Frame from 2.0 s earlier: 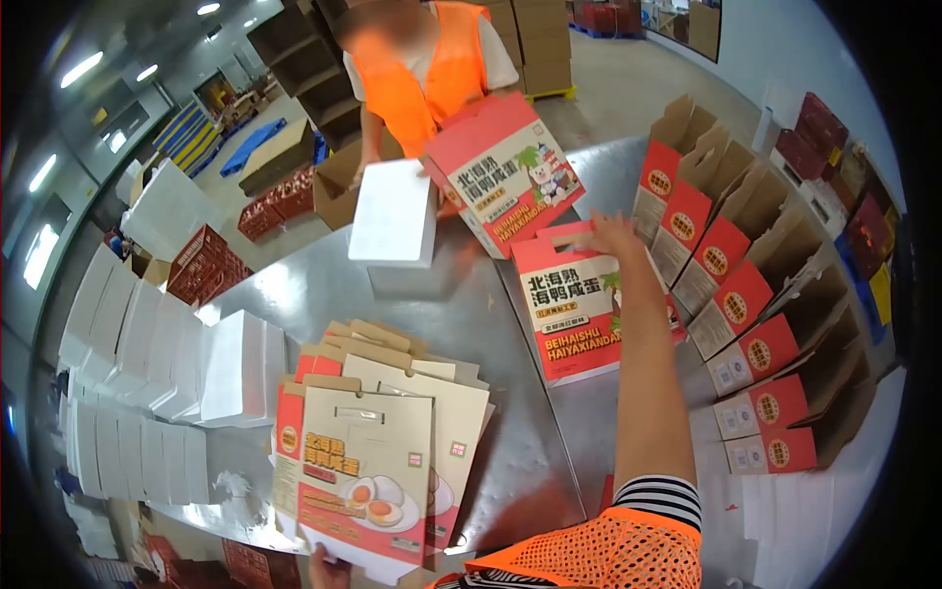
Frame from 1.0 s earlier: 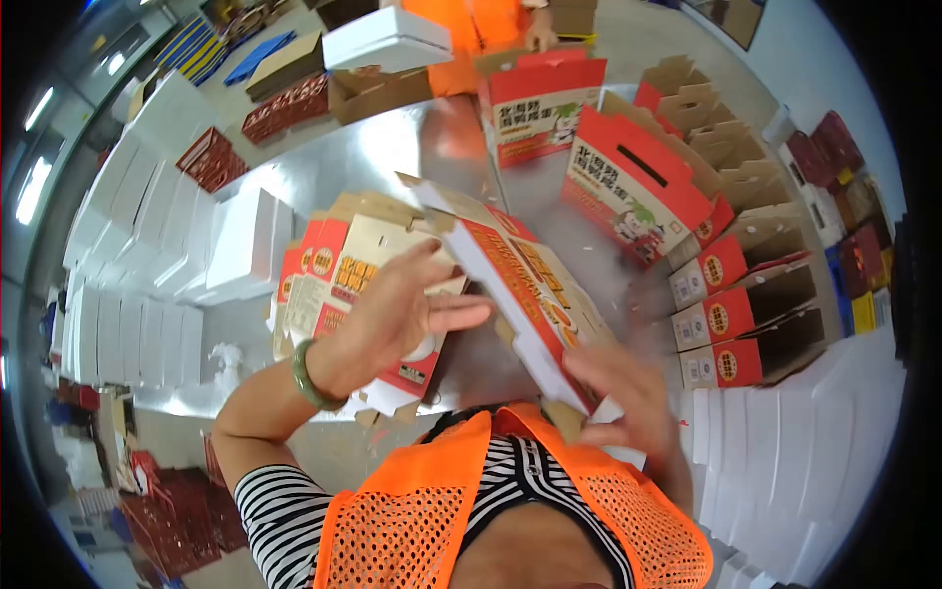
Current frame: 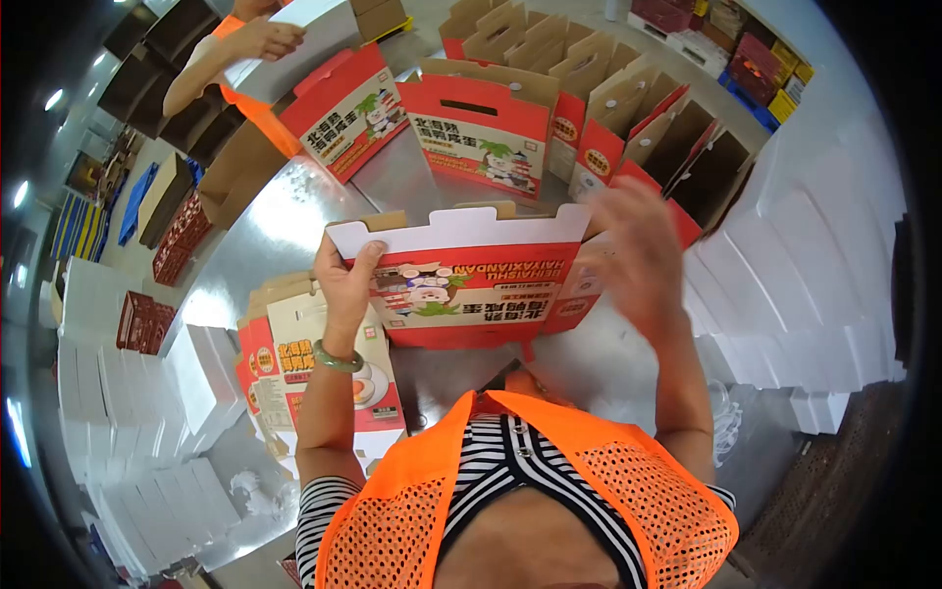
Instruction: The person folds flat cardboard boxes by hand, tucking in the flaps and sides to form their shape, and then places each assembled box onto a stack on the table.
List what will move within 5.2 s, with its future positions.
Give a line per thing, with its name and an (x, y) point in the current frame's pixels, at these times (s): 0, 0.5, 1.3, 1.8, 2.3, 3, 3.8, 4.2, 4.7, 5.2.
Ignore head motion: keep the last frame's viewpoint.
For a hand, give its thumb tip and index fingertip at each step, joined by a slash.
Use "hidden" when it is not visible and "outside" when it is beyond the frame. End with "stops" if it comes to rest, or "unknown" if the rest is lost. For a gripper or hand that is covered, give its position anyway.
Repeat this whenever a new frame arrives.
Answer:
red and cream cardboard egg box: (474, 280) (426, 317) (476, 344) (471, 345) (520, 378) (503, 371) (488, 299) (484, 294) (469, 258) (474, 251)
left hand: (375, 242)/(361, 232) (315, 250)/(344, 242) (355, 427)/(398, 376) (409, 366)/(405, 349) (429, 397)/(440, 376) (436, 357)/(416, 302) (435, 363)/(447, 322) (441, 343)/(447, 292) (415, 291)/(388, 220) (406, 184)/(415, 174)
right hand: (591, 253)/(593, 214) (496, 288)/(488, 264) (605, 349)/(606, 346) (560, 383)/(553, 352) (692, 352)/(648, 305) (590, 378)/(594, 321) (566, 366)/(562, 321) (561, 330)/(550, 297) (553, 239)/(547, 243) (562, 237)/(563, 204)

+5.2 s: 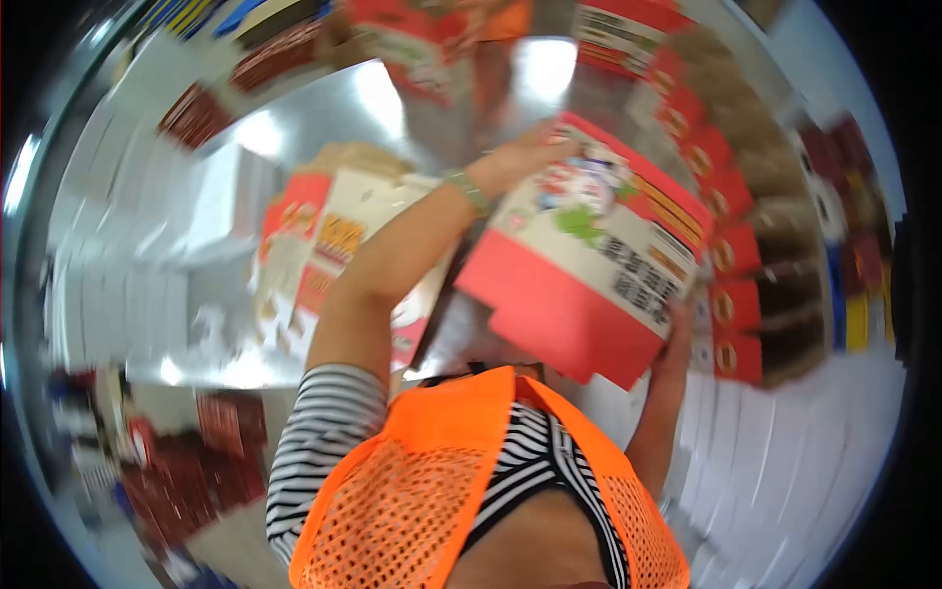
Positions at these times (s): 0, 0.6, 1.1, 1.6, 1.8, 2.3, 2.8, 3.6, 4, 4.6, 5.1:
red and cream cardboard egg box: (589, 250) (663, 159) stops
red and cream cardboard egg box: (350, 258) (379, 267) (359, 271) (475, 196) (564, 276) (587, 317) (551, 348) (584, 389) (615, 340) (627, 298) (614, 278)
left hand: (571, 147)/(576, 140) (299, 339)/(290, 343) (314, 344)/(307, 347) (263, 283)/(244, 200) (461, 214)/(456, 147) (504, 254)/(507, 231) (601, 413)/(644, 380) (431, 444)/(555, 397) (441, 338)/(467, 268) (526, 227)/(533, 146) (539, 212)/(533, 157)
right hand: (670, 297)/(679, 265) (700, 236)/(658, 240) (415, 324)/(387, 315) (623, 284)/(628, 262) (672, 334)/(685, 323) (659, 337)/(686, 315) (655, 381)/(660, 382) (626, 429)/(638, 427) (642, 414)/(648, 406) (665, 346)/(661, 341) (660, 303)/(672, 304)

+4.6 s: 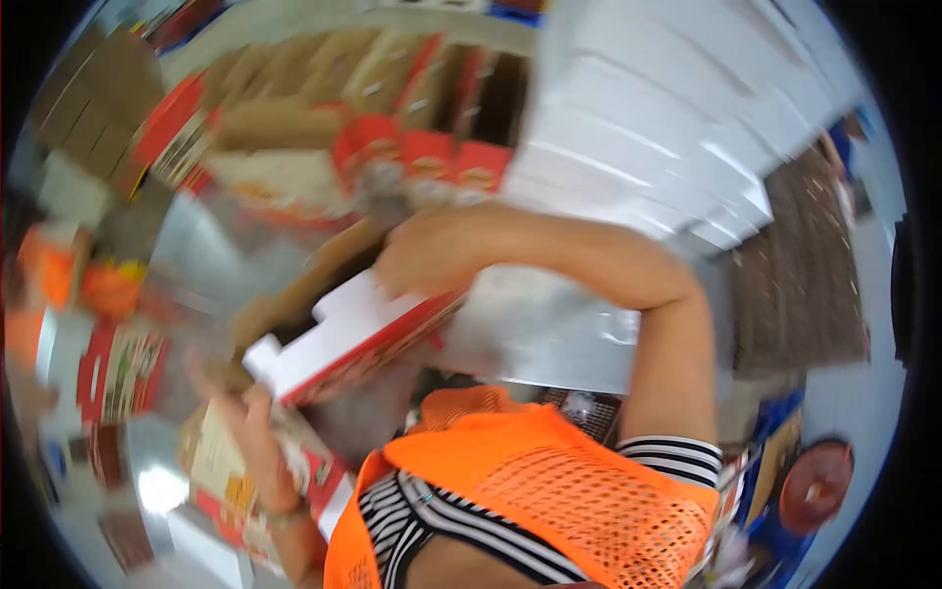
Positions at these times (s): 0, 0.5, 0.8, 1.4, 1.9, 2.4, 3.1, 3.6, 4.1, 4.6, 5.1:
red and cream cardboard egg box: (353, 317) (342, 310) (338, 312) (359, 318) (377, 326) (369, 330) (364, 330) (355, 313) (331, 230) (311, 182) (311, 182)
red and cream cardboard egg box: (265, 479) (265, 479) (265, 479) (265, 479) (265, 479) (265, 479) (265, 479) (265, 479) (265, 479) (292, 477) (268, 495)
left hand: (264, 387)/(206, 347) (262, 360)/(220, 342) (270, 370)/(231, 341) (285, 368)/(264, 358) (303, 357)/(271, 316) (318, 352)/(297, 346) (349, 424)/(270, 339) (242, 307)/(243, 302) (240, 377)/(238, 343) (333, 558)/(341, 552) outside
right hand: (415, 289)/(412, 289) (369, 283)/(383, 262) (416, 254)/(397, 221) (473, 202)/(446, 187) (445, 293)/(422, 234) (430, 302)/(423, 278) (487, 238)/(427, 225) (409, 263)/(402, 252) (394, 206)/(381, 223) (347, 427)/(299, 426) (316, 474)/(297, 486)

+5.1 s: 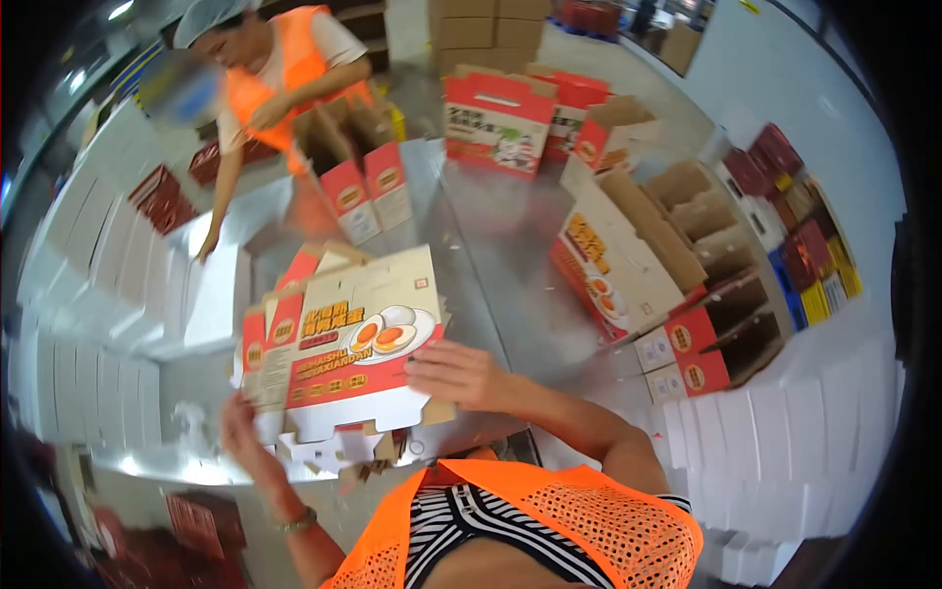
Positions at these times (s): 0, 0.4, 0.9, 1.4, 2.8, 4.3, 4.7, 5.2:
red and cream cardboard egg box: (350, 346) (562, 318) (548, 341) (555, 352) (568, 411) (579, 410) (586, 420) (586, 408)
left hand: (233, 406)/(241, 392) (459, 326)/(452, 253) (481, 296)/(480, 283) (611, 328)/(629, 322) (514, 387)/(526, 385) (532, 363)/(555, 321) (569, 386)/(564, 362) (562, 370)/(575, 348)
right hand: (437, 391)/(418, 378) (676, 358)/(678, 343) (642, 346)/(672, 317) (632, 370)/(646, 357) (615, 450)/(618, 445) (683, 411)/(653, 397) (649, 429)/(645, 404) (635, 431)/(642, 389)

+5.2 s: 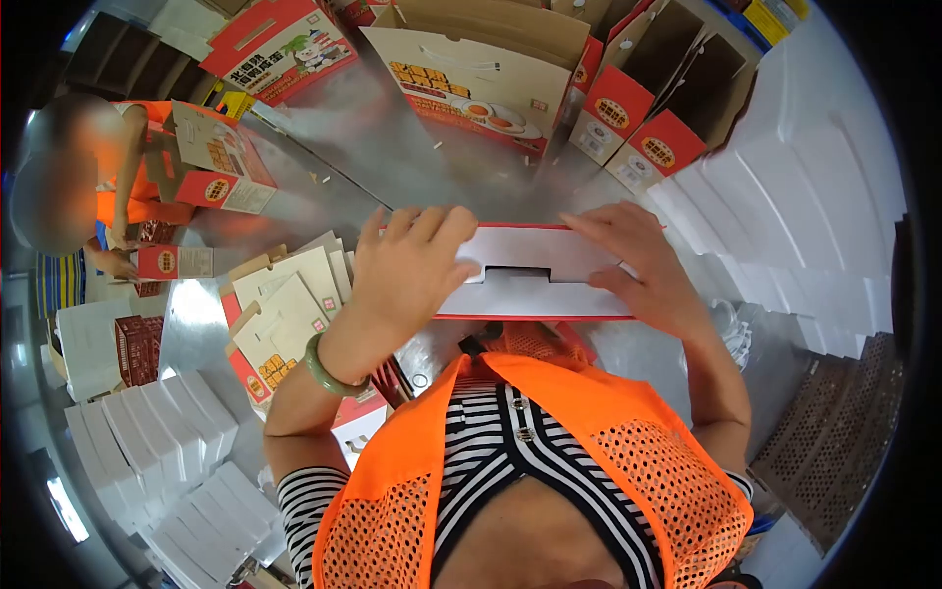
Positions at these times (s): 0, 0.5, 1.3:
red and cream cardboard egg box: (527, 272) (508, 269) (512, 291)
left hand: (454, 261)/(447, 231) (428, 340)/(431, 231) (442, 345)/(422, 300)
right hand: (597, 281)/(573, 227) (655, 347)/(648, 226) (586, 354)/(652, 241)

